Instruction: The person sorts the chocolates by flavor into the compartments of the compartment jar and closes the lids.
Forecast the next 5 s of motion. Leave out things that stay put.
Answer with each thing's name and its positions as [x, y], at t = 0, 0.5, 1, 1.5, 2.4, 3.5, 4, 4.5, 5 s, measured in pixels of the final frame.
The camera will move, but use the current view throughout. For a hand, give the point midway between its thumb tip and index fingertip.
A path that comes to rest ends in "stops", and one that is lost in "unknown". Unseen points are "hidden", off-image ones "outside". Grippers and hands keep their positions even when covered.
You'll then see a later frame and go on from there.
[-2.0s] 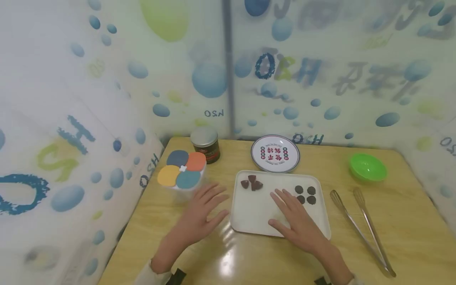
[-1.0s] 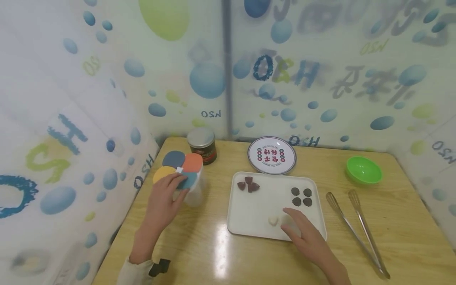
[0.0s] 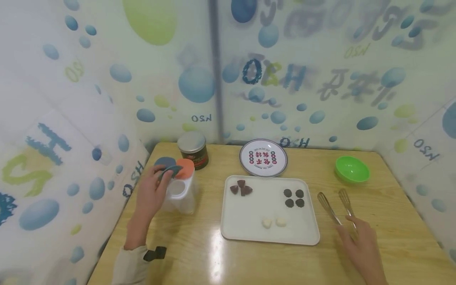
metal tongs: [345, 223] [348, 226] [347, 222] [328, 224] [307, 234] [307, 231] [296, 226] [294, 224] [295, 216]
white chocolate: [281, 222] [281, 222] [281, 222] [281, 222] [281, 222] [281, 222] [281, 222] [268, 207] hidden
left hand: [167, 175] [163, 166] [164, 167] [160, 176] [162, 172] [162, 168] [161, 168] unknown
right hand: [339, 221] [347, 229] [346, 226] [331, 235] [308, 247] [308, 243] [298, 238] [297, 237] [294, 229]

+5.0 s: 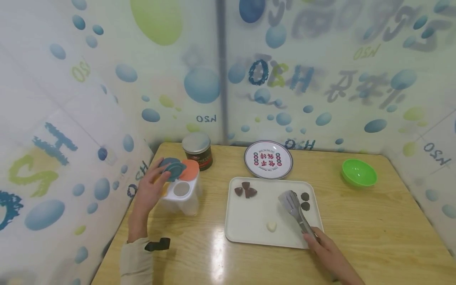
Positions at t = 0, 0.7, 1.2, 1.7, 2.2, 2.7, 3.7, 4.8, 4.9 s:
metal tongs: [301, 220] [282, 224] [245, 216] [216, 208] [211, 208] [216, 211] [270, 222] [293, 240] [293, 239]
right hand: [300, 233] [275, 228] [238, 220] [210, 216] [204, 216] [212, 219] [268, 232] [294, 250] [294, 249]

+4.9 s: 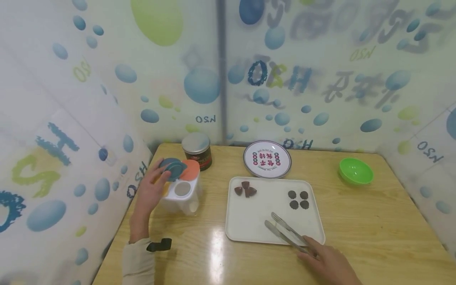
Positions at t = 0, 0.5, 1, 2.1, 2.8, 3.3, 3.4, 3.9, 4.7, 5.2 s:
metal tongs: [293, 237] [296, 236] [304, 231] [250, 217] [208, 206] [222, 221] [228, 239] [236, 253] [228, 225] [207, 199]
white chocolate: [272, 225] [274, 220] hidden hidden [184, 193] [209, 251] [209, 251] [211, 249] [201, 209] [182, 181]
right hand: [294, 246] [293, 244] [297, 242] [242, 215] [201, 210] [222, 230] [231, 244] [242, 264] [230, 230] [210, 207]

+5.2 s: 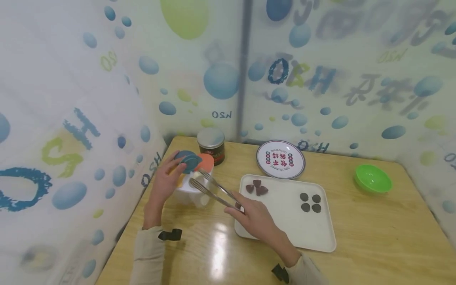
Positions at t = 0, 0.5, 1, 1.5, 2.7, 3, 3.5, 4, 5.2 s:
metal tongs: [222, 195] [232, 200] [253, 201] [309, 204] [372, 238] [372, 236] [379, 247] stops
left hand: [182, 161] [182, 161] [180, 159] [182, 160] [182, 162] [182, 165] [196, 184] [199, 183] [190, 183]
right hand: [222, 202] [231, 206] [250, 208] [306, 208] [370, 248] [370, 238] [323, 209] [244, 191] [211, 168]

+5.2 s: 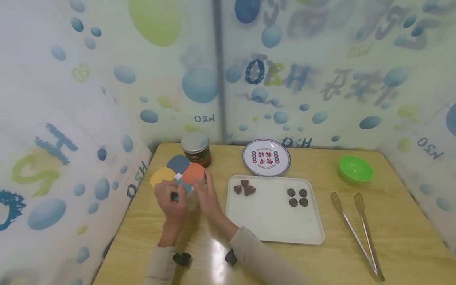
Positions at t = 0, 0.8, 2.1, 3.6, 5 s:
left hand: [174, 189] [161, 176] [183, 184] [190, 157] [190, 157]
right hand: [196, 172] [200, 183] [199, 185] [201, 187] [316, 216]

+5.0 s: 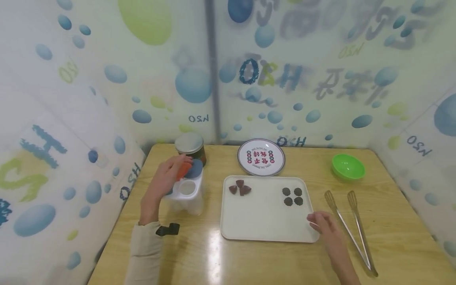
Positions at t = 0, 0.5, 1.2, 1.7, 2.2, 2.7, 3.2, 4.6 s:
metal tongs: [353, 230] [353, 228] [352, 228] [349, 227] [356, 222] [331, 219] [323, 222] [317, 221]
right hand: [311, 214] [353, 231] [353, 237] [351, 237] [355, 233] [334, 231] [324, 237] [323, 234]

